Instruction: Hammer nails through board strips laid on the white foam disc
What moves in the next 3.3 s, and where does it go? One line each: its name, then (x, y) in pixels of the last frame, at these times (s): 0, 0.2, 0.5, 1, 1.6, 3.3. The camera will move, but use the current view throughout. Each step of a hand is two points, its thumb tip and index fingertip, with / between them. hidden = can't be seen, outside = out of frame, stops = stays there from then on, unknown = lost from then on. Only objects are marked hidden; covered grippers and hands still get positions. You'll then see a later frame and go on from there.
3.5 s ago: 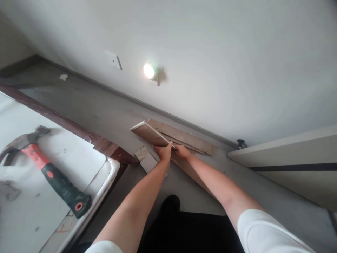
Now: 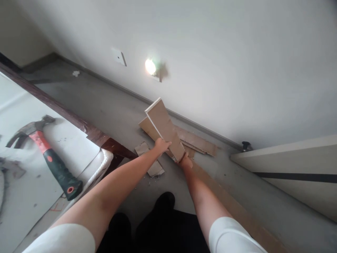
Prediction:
short brown board strip with torn end: (166, 130) (173, 129) (165, 92) (36, 125) hidden hidden

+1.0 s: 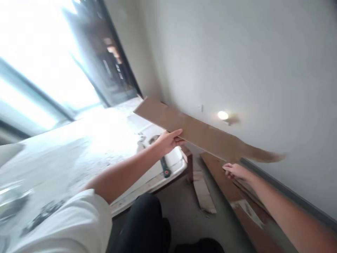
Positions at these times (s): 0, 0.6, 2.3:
short brown board strip with torn end: (197, 134) (91, 166) (79, 173)
left hand: (183, 131)/(183, 129) (91, 169)/(91, 169) (44, 193)/(49, 188)
right hand: (222, 168)/(222, 171) (140, 178)/(145, 178) unknown

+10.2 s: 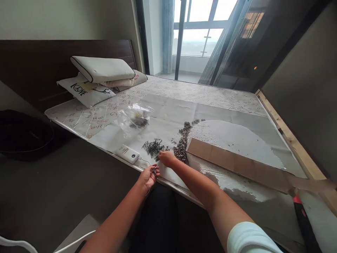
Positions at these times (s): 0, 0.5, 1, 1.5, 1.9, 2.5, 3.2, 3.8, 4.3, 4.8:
claw hammer with red and black handle: (299, 207) (299, 207) (299, 207) (299, 207) (299, 207) (299, 207) (299, 207) (298, 192) (333, 207) outside
handful of metal nails: (154, 172) (155, 169) (150, 171) (154, 171) (148, 171) (153, 171) (182, 159) (180, 156) (173, 154) (182, 145)
left hand: (155, 168)/(155, 164) (156, 165)/(156, 163) (153, 167)/(152, 163) (155, 165)/(156, 162) (150, 168)/(150, 162) (154, 167)/(154, 162) (186, 163)/(188, 162) (182, 158)/(182, 161) (178, 156)/(177, 156) (188, 145)/(185, 144)
right hand: (159, 162)/(159, 158) (162, 163)/(162, 163) (160, 165)/(160, 163) (160, 167)/(160, 169) (161, 162)/(162, 161) (162, 162)/(160, 161) (255, 200)/(246, 196) (297, 207)/(303, 206) unknown

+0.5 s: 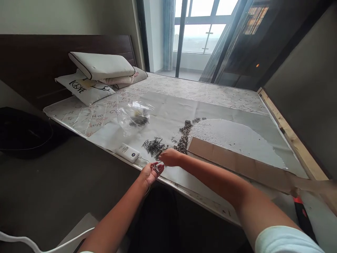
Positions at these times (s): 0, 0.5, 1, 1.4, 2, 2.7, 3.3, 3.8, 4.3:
claw hammer with red and black handle: (300, 207) (300, 207) (300, 207) (300, 207) (300, 207) (300, 207) (300, 193) (336, 208) outside
handful of metal nails: (156, 169) (151, 170) (155, 170) (148, 170) (153, 170) (183, 159) (181, 155) (173, 153) (183, 144)
left hand: (156, 165)/(157, 162) (154, 167)/(153, 162) (155, 164)/(156, 161) (151, 167)/(150, 161) (155, 166)/(155, 162) (187, 162)/(189, 162) (183, 157)/(183, 160) (179, 155)/(178, 156) (189, 144)/(186, 143)
right hand: (163, 162)/(163, 163) (161, 165)/(161, 162) (161, 166)/(160, 168) (162, 161)/(162, 160) (162, 161)/(161, 160) (257, 201)/(248, 196) (299, 207)/(305, 206) unknown

